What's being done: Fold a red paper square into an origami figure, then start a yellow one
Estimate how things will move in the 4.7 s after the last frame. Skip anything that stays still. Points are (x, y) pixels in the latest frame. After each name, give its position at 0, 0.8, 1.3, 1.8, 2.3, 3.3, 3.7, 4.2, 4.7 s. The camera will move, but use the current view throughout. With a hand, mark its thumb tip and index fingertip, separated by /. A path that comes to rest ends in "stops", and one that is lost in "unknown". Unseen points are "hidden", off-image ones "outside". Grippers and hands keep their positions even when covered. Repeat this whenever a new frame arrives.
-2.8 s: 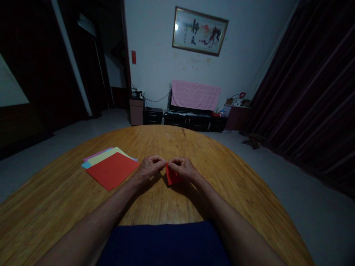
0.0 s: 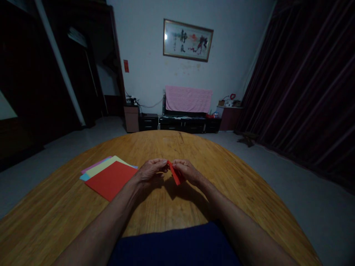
folded red origami paper: (176, 174) (175, 176) (175, 177) (173, 177) (173, 178) (178, 183) (179, 183) (173, 177) (175, 178)
left hand: (169, 161)/(167, 165) (169, 166)/(167, 168) (170, 166)/(168, 170) (169, 166)/(167, 171) (170, 167)/(167, 172) (173, 170)/(170, 175) (174, 170)/(170, 176) (168, 167)/(167, 172) (170, 167)/(167, 171)

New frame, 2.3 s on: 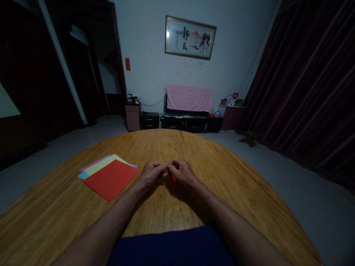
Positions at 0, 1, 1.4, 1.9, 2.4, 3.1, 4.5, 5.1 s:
folded red origami paper: (172, 177) (177, 183) (178, 183) (172, 176) (175, 178) (175, 178) (173, 182) (174, 183)

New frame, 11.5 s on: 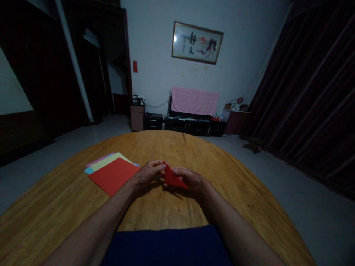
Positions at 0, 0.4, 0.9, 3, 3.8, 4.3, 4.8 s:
folded red origami paper: (172, 177) (170, 180) (170, 178) (162, 169) (166, 171) (168, 171) (168, 170)
left hand: (167, 167)/(168, 166) (167, 166)/(168, 167) (168, 164)/(168, 163) (166, 168)/(164, 156) (171, 171)/(170, 161) (165, 168)/(167, 156) (160, 169)/(166, 159)
right hand: (174, 171)/(166, 174) (171, 174)/(165, 172) (170, 172)/(164, 169) (165, 171)/(166, 159) unknown

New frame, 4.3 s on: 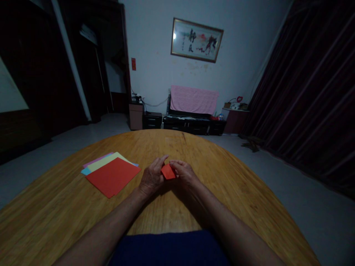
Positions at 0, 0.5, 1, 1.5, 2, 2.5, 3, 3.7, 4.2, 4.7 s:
left hand: (166, 168)/(168, 156) (160, 169)/(166, 159) (172, 167)/(176, 162) (170, 166)/(173, 164) (163, 158)/(163, 158) (164, 159)/(163, 157) (166, 161)/(167, 159) (168, 163)/(169, 161) (169, 164)/(170, 162) (169, 165)/(169, 168)

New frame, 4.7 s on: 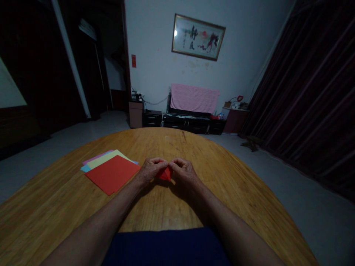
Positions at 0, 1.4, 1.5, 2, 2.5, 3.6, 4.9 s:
folded red origami paper: (165, 173) (171, 166) (171, 166) (171, 168) (173, 160) (167, 163) (174, 181)
left hand: (169, 163)/(169, 166) (168, 166)/(169, 166) (168, 165)/(169, 166) (168, 164)/(168, 166) (169, 161)/(168, 159) (165, 159)/(164, 160) (169, 183)/(172, 185)
right hand: (169, 164)/(170, 168) (175, 157)/(176, 159) (175, 157)/(176, 159) (174, 160)/(175, 161) (177, 156)/(177, 158) (172, 164)/(172, 159) (175, 173)/(171, 170)

